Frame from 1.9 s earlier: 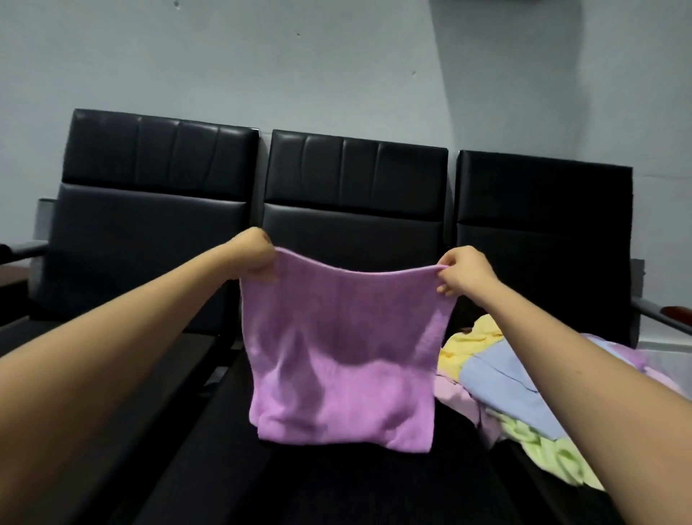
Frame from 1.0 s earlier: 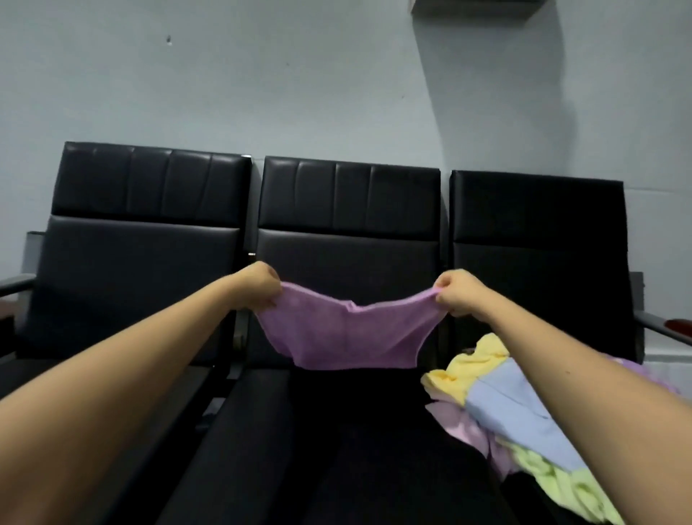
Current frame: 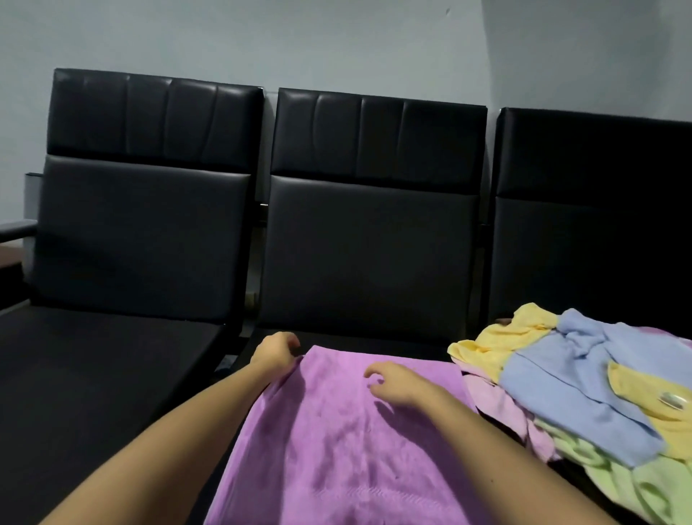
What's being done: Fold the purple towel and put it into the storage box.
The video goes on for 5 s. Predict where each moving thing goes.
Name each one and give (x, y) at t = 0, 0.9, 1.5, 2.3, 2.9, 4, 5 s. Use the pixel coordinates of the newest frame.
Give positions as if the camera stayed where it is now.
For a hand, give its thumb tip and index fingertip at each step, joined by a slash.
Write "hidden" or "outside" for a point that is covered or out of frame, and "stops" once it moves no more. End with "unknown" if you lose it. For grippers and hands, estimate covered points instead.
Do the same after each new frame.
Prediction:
purple towel: (346, 438) (349, 440) (363, 479) outside (371, 420) (356, 467) (375, 446)
left hand: (302, 357)/(297, 350) (283, 345)/(281, 344) (320, 459)/(305, 459) outside (291, 331)/(283, 312) (307, 425)/(302, 423) (330, 466)/(305, 480)
right hand: (375, 387)/(363, 375) (342, 383)/(349, 360) (395, 481)/(410, 487) outside (472, 364)/(467, 345) (410, 429)/(418, 426) (440, 484)/(450, 486)

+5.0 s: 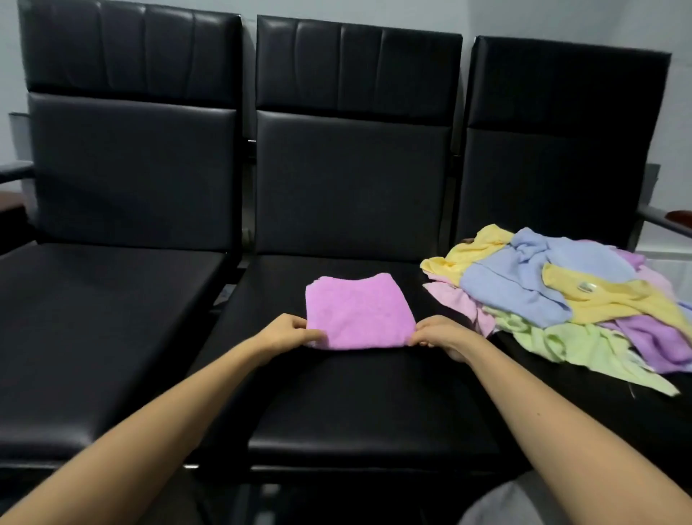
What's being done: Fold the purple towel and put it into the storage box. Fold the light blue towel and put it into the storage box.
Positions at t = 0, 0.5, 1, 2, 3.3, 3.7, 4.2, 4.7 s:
purple towel: (358, 314) (359, 341) (367, 345) outside outside outside outside hidden
left hand: (325, 337)/(307, 345) (319, 313)/(304, 332) (342, 317)/(340, 324) (618, 364)/(644, 391) outside outside (669, 393)/outside (527, 305)/(527, 269)
right hand: (407, 348)/(414, 347) (397, 307)/(409, 324) (386, 313)/(387, 318) (650, 383)/(634, 374) outside outside (687, 387)/outside (605, 315)/(597, 292)

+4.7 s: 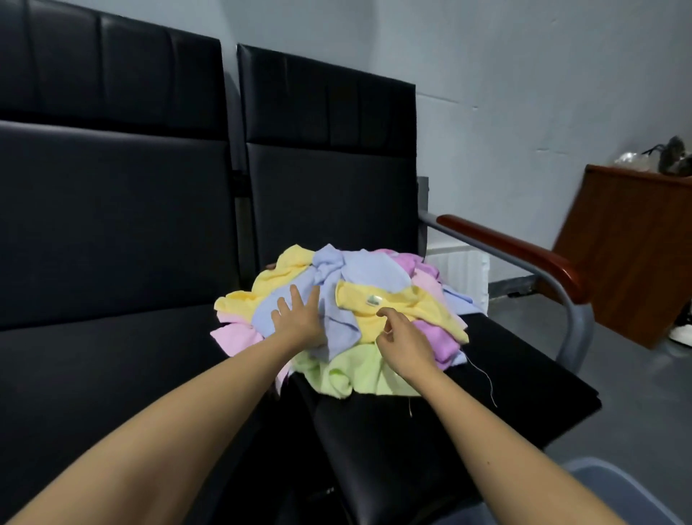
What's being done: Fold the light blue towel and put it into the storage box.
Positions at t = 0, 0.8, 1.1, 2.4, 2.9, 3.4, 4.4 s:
light blue towel: (322, 292) (346, 249) hidden hidden (420, 197) (120, 251) (99, 389)
left hand: (319, 333)/(318, 292) (344, 240)/(338, 213) (351, 319)/(327, 256) unknown
right hand: (380, 330)/(374, 306) (363, 242)/(363, 233) unknown

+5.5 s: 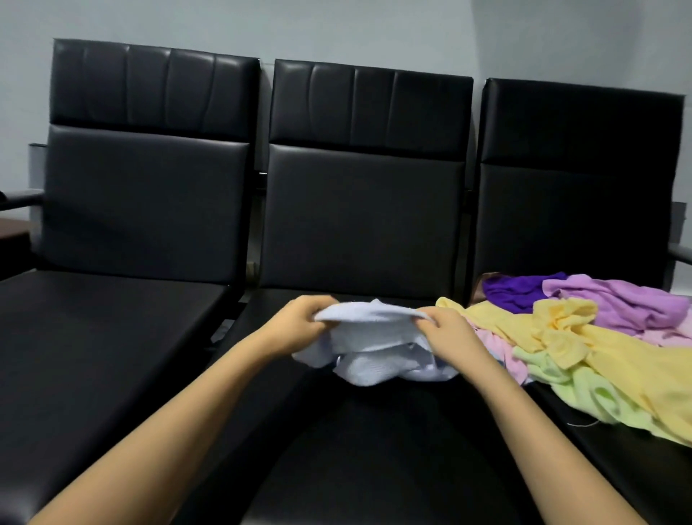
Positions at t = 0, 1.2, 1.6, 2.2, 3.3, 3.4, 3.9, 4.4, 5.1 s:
light blue towel: (374, 342) (366, 340) (372, 363) (389, 364) (410, 387) (418, 426) (395, 246) (402, 289) (369, 362)
left hand: (334, 318)/(339, 321) (339, 319)/(341, 323) (329, 372)/(327, 361) (355, 365)/(346, 363) (349, 437)/(339, 421) (344, 443)/(342, 438) (357, 171)/(359, 165) (382, 324)/(362, 330) (295, 295)/(293, 299)
right hand: (419, 319)/(406, 331) (434, 316)/(422, 316) (442, 356)/(440, 339) (438, 397)/(440, 351) (488, 446)/(479, 433) (496, 469)/(488, 459) (456, 166)/(450, 158) (456, 312)/(449, 304) (431, 293)/(429, 290)

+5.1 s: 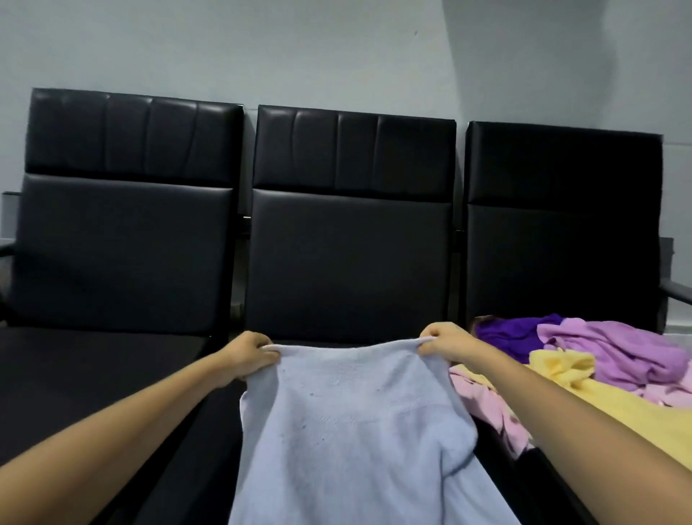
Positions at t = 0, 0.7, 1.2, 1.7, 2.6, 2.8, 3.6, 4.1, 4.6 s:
light blue towel: (357, 433) (345, 459) (363, 494) (365, 440) (361, 400) (363, 470) (314, 451) (346, 466) (349, 462)
left hand: (277, 358)/(275, 364) (266, 376)/(263, 381) (276, 395)/(272, 402) (257, 300)/(260, 287) (229, 345)/(240, 353) (239, 381)/(245, 387) (351, 416)/(331, 396) (307, 427)/(302, 433) (312, 414)/(310, 417)
right hand: (421, 351)/(419, 348) (398, 365)/(394, 364) (432, 401)/(428, 401) (445, 293)/(442, 294) (491, 364)/(485, 365) (476, 394)/(476, 394) (415, 403)/(405, 381) (412, 440)/(418, 437) (408, 412)/(408, 413)

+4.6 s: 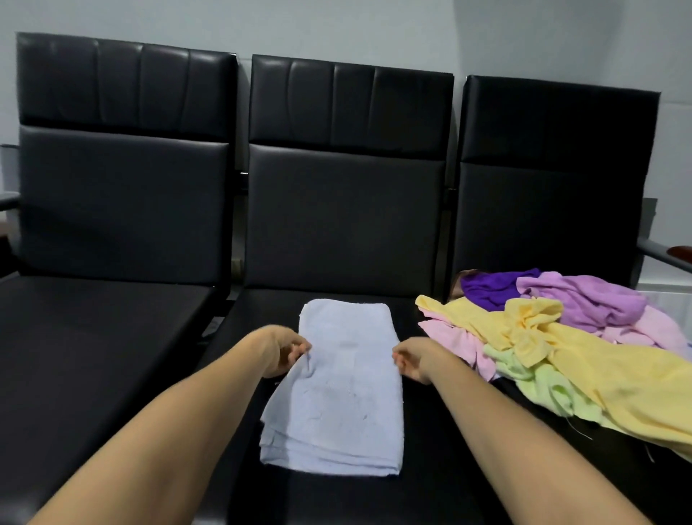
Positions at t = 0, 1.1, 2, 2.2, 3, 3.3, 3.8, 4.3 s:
light blue towel: (341, 388) (351, 383) (349, 395) (350, 401) (534, 430) outside outside outside
left hand: (308, 349)/(306, 350) (311, 374)/(295, 387) (316, 372)/(316, 374) (316, 375)/(320, 377) (490, 384)/(501, 394) outside unknown
right hand: (394, 349)/(393, 349) (403, 374)/(417, 410) (381, 369)/(391, 377) (382, 368)/(385, 374) (555, 386)/(544, 370) outside outside outside

